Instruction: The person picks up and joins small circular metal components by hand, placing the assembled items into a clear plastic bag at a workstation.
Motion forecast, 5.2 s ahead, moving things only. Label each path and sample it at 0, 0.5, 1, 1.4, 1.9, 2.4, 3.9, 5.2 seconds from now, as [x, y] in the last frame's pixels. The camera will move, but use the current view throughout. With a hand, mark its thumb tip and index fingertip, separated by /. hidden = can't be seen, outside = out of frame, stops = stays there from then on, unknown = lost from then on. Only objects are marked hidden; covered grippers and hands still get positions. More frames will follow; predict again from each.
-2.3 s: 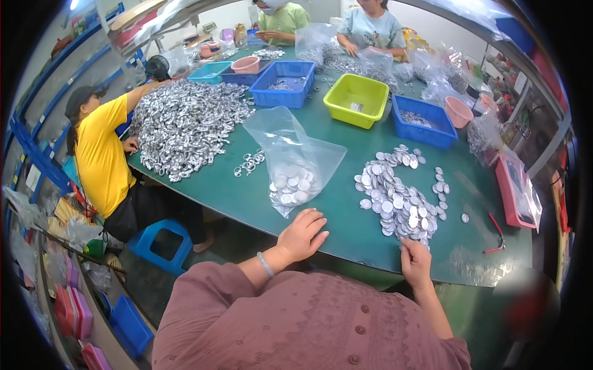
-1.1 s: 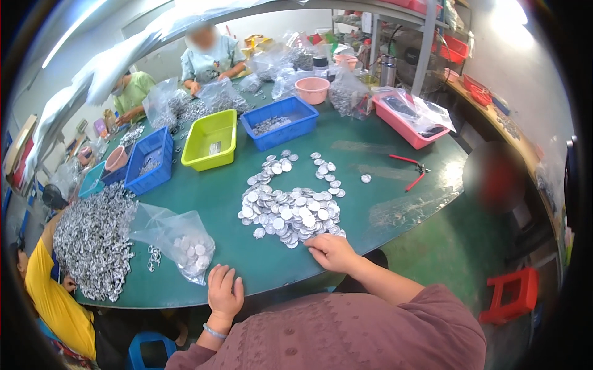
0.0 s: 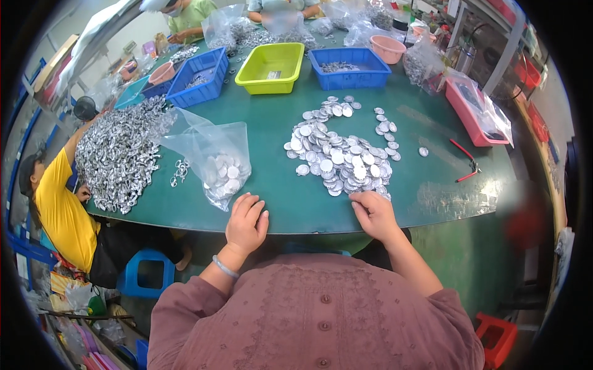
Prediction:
right hand: [356, 204]/[354, 199] [356, 204]/[354, 198] [357, 203]/[354, 197] [362, 201]/[360, 196] [363, 202]/[361, 198] [364, 200]/[362, 195] [362, 201]/[361, 195] [340, 152]/[337, 145]

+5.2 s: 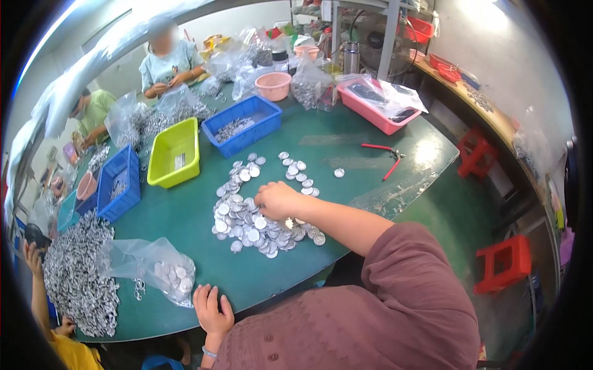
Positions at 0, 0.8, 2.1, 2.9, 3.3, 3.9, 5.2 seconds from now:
small round silver metal disc: [258, 204] [271, 193] [277, 194] [274, 192] [275, 193] [276, 192] [281, 189]
right hand: [263, 211]/[259, 206] [275, 195]/[275, 194] [277, 197]/[274, 191] [272, 195]/[269, 190] [272, 196]/[270, 191] [276, 195]/[275, 190] [287, 207]/[285, 195]

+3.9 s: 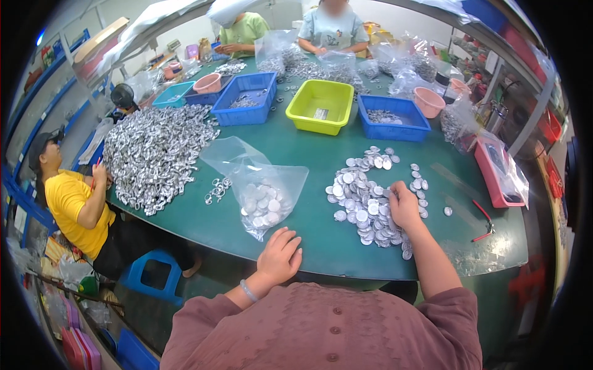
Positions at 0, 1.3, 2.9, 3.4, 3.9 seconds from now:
right hand: [392, 195]/[394, 190] [397, 210]/[401, 199] [444, 235]/[450, 226] [444, 237]/[451, 228] [517, 315]/[514, 319]

